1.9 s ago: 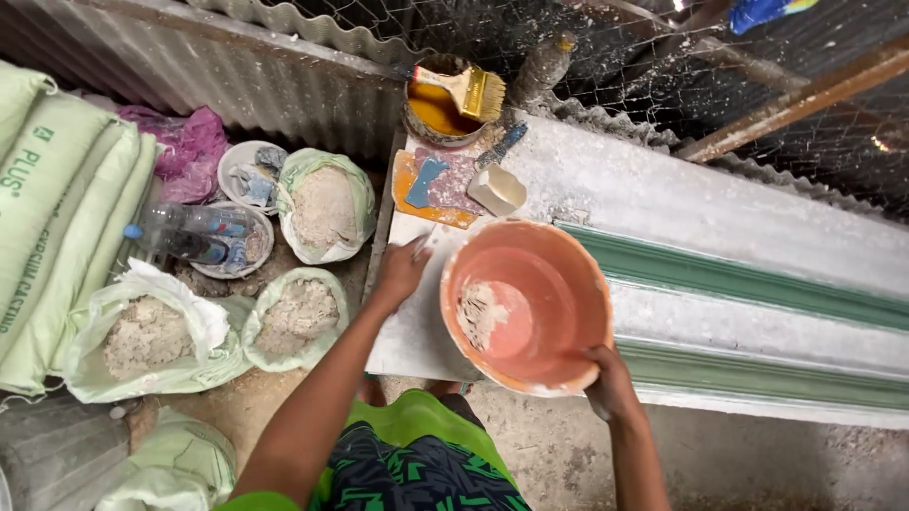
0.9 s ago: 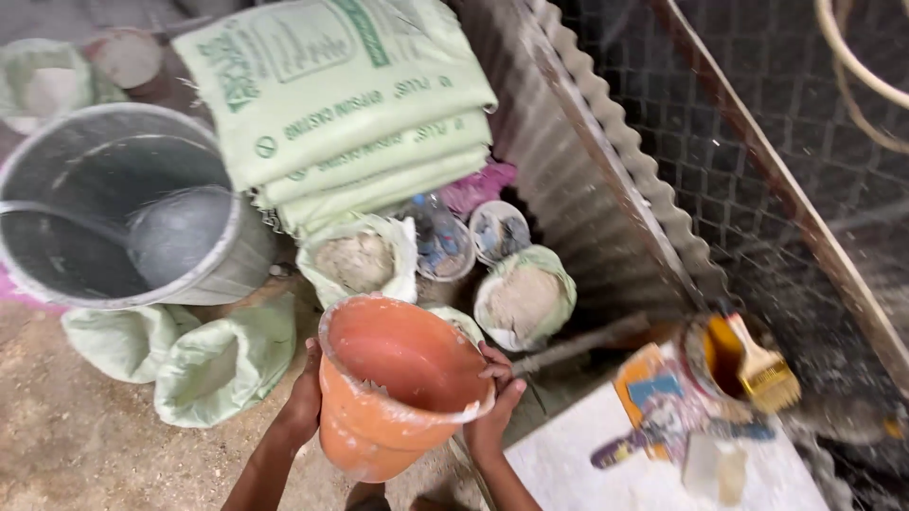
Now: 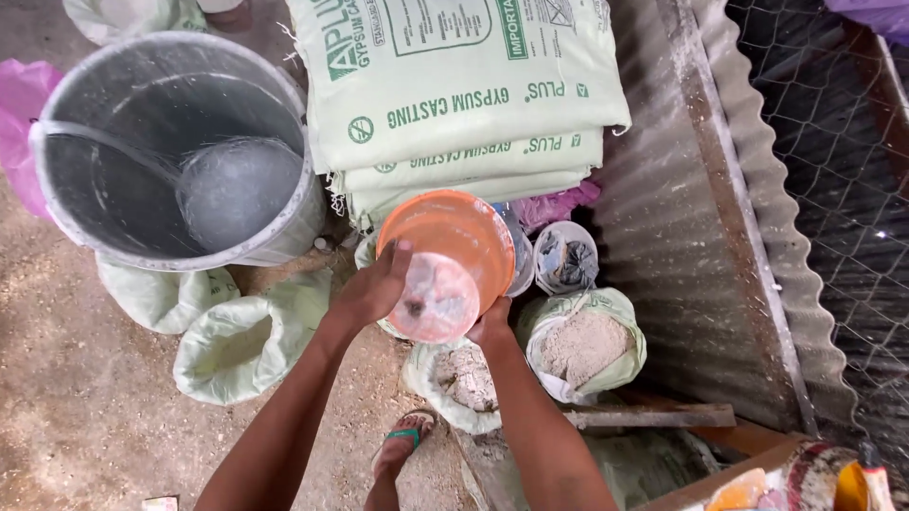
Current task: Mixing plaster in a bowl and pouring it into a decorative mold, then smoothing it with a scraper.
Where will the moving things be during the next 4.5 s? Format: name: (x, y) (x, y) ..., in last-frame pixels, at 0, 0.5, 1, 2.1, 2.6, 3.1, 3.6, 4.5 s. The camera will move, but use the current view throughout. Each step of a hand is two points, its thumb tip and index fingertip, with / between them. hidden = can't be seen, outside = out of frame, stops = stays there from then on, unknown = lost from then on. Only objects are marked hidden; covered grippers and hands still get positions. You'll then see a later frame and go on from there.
orange plastic bucket: (443, 267) (510, 225) (591, 298) outside outside outside outside outside
wide wooden-handled paintbrush: outside outside outside outside outside (831, 481) outside outside
left hand: (416, 237)/(397, 244) (566, 238)/(568, 140) (525, 279)/(506, 221) outside outside (837, 474)/(767, 418) outside/(893, 495) outside
right hand: (506, 286)/(475, 280) (553, 267)/(525, 258) (647, 334)/(631, 316) outside outside outside outside outside

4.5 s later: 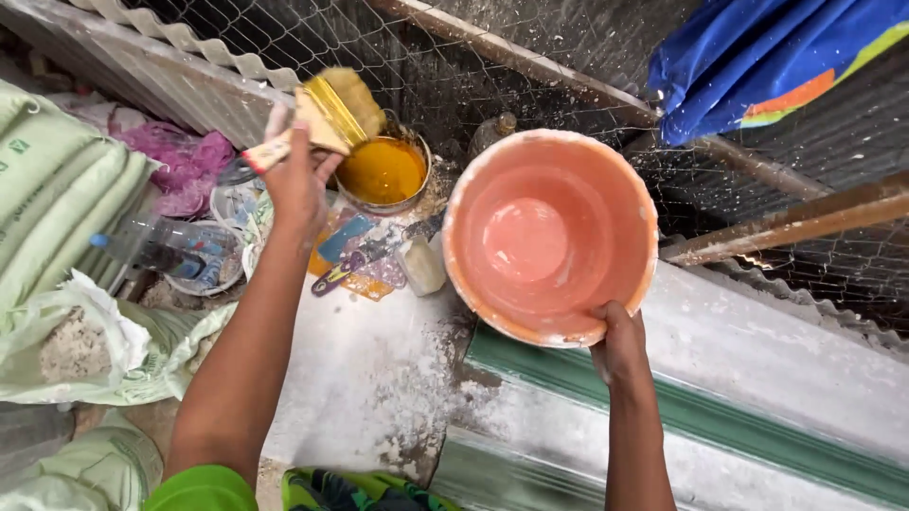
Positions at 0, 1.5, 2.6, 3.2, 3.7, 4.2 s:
orange plastic bucket: (550, 238) (301, 371) (318, 375) (330, 372) (329, 382) (326, 371)
wide wooden-handled paintbrush: (321, 125) (297, 369) (348, 356) (303, 390) (340, 383) (350, 397)
left hand: (300, 124)/(282, 110) (302, 354)/(282, 364) (404, 367)/(388, 361) (319, 400)/(303, 386) (334, 353)/(327, 351) (368, 402)/(362, 387)
right hand: (593, 303)/(609, 274) (359, 445)/(361, 377) (364, 448)/(385, 372) (373, 442)/(385, 387) (393, 440)/(401, 364) (385, 437)/(404, 369)

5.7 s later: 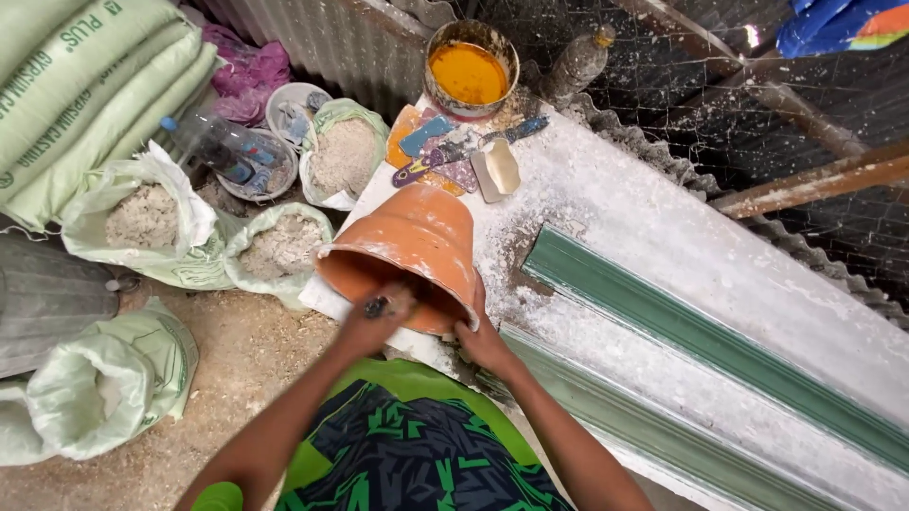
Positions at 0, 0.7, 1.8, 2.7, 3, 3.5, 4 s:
orange plastic bucket: (403, 257) (402, 258) (388, 276) (397, 294) (409, 280) (439, 265) (431, 253)
wide wooden-handled paintbrush: (384, 304) hidden (414, 289) (428, 290) (411, 251) (363, 147) (450, 43)
left hand: (418, 321)/(407, 290) (415, 291)/(410, 289) (432, 296)/(424, 282) (415, 290)/(407, 296) (434, 259)/(424, 282) (387, 156)/(384, 176) (465, 43)/(453, 68)
right hand: (461, 322)/(476, 265) (467, 315)/(467, 249) (442, 288)/(462, 259) (404, 240)/(385, 217) (435, 219)/(421, 195) (502, 245)/(503, 229) (493, 249)/(500, 224)

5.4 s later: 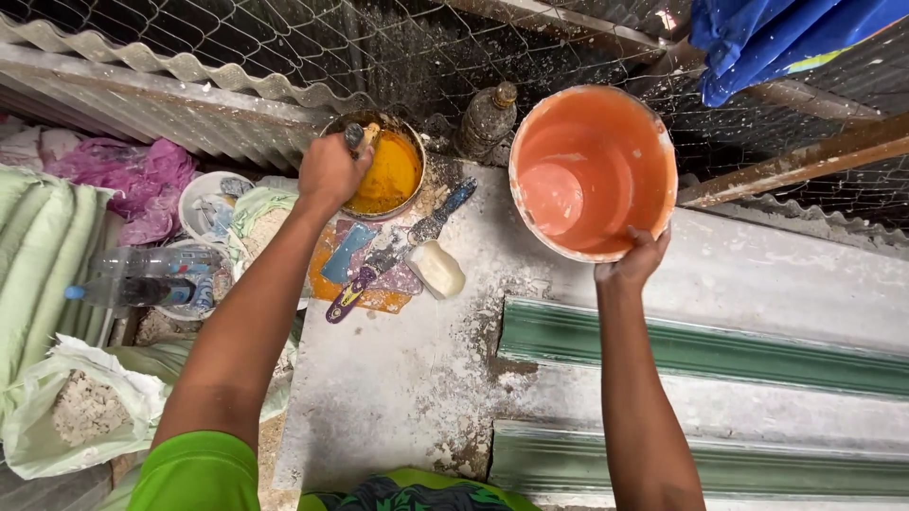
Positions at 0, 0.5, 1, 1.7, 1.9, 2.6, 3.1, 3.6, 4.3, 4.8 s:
orange plastic bucket: (591, 175) (580, 159) (570, 157) (570, 157) (570, 157) (570, 157) (570, 157) (570, 157) (570, 157) hidden
wide wooden-handled paintbrush: (364, 139) (372, 132) (342, 168) (333, 141) (345, 145) (590, 482) (477, 480) (644, 474) (846, 474) outside
left hand: (372, 160)/(358, 161) (377, 146)/(367, 135) (367, 176)/(353, 179) (332, 136)/(327, 152) (345, 140)/(341, 150) (574, 491)/(604, 480) (457, 481)/(474, 472) (637, 479)/(634, 462) (844, 476)/(829, 460) outside
right hand: (623, 228)/(669, 211) (641, 195)/(646, 192) (637, 326)/(645, 317) (642, 488)/(650, 479) outside/(647, 509) (582, 487)/(585, 486) (574, 479)/(578, 481) (586, 490)/(590, 484) outside outside

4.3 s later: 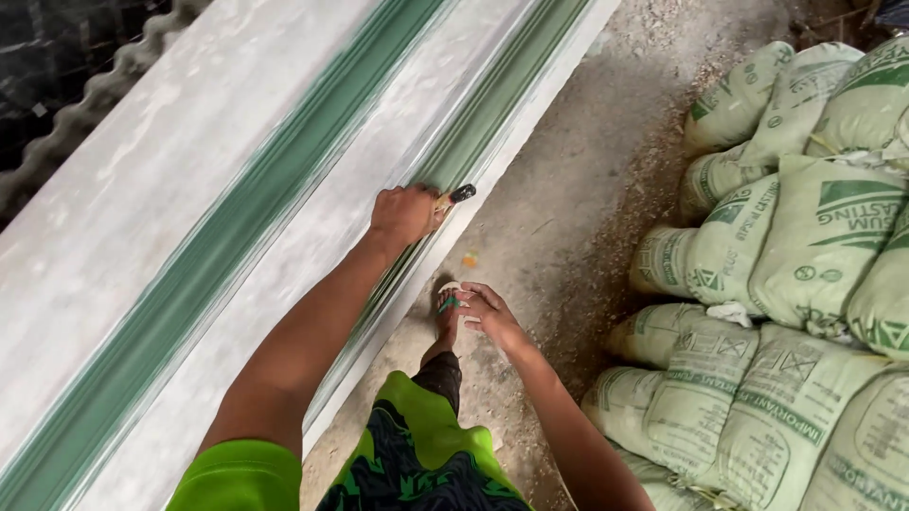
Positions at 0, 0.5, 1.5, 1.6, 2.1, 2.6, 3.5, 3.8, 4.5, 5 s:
wide wooden-handled paintbrush: (445, 203) (549, 55) outside outside outside outside outside outside (455, 115) (348, 277)
left hand: (438, 211)/(429, 208) (545, 63)/(534, 63) outside outside outside outside outside outside (454, 129)/(448, 99) (344, 298)/(340, 255)
right hand: (466, 293)/(464, 285) (576, 132)/(565, 139) outside outside outside outside outside outside (515, 200)/(514, 179) (408, 306)/(436, 281)

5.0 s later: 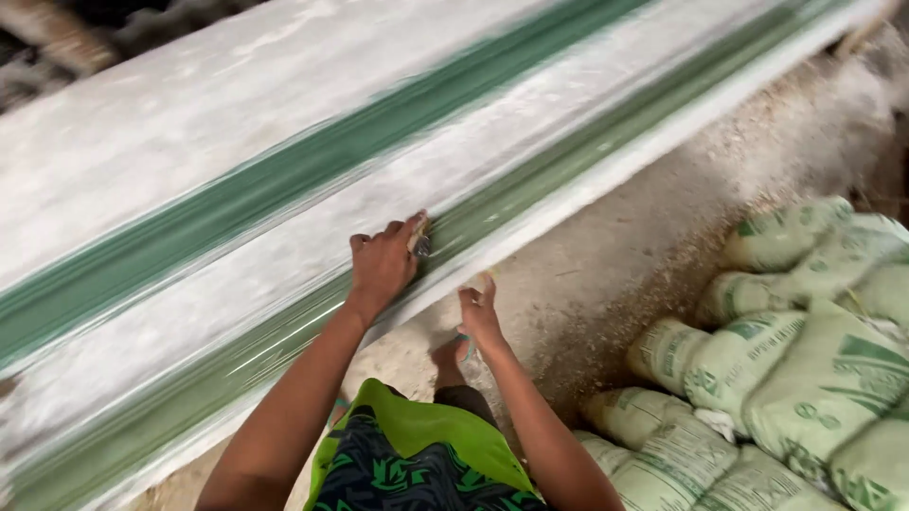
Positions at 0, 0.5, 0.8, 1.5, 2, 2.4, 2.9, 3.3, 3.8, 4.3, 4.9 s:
wide wooden-handled paintbrush: (420, 238) (205, 396) (118, 453) (153, 430) (448, 233) (589, 150) (734, 58) outside outside (822, 67) (753, 354)
left hand: (408, 256)/(423, 215) (188, 411)/(202, 365) (119, 473)/(112, 425) (172, 422)/(166, 416) (460, 239)/(441, 233) (596, 164)/(576, 150) (740, 68)/(723, 60) (834, 13)/outside outside (838, 47)/(809, 62) (754, 348)/(724, 346)
right hand: (459, 287)/(488, 277) (429, 313)/(442, 309) (429, 310)/(441, 311) (435, 308)/(429, 312) (495, 292)/(494, 284) (674, 180)/(659, 182) (823, 122)/(802, 131) (893, 16)/(872, 29) (904, 4)/(885, 11) (842, 58)/(817, 74) (733, 198)/(704, 210)

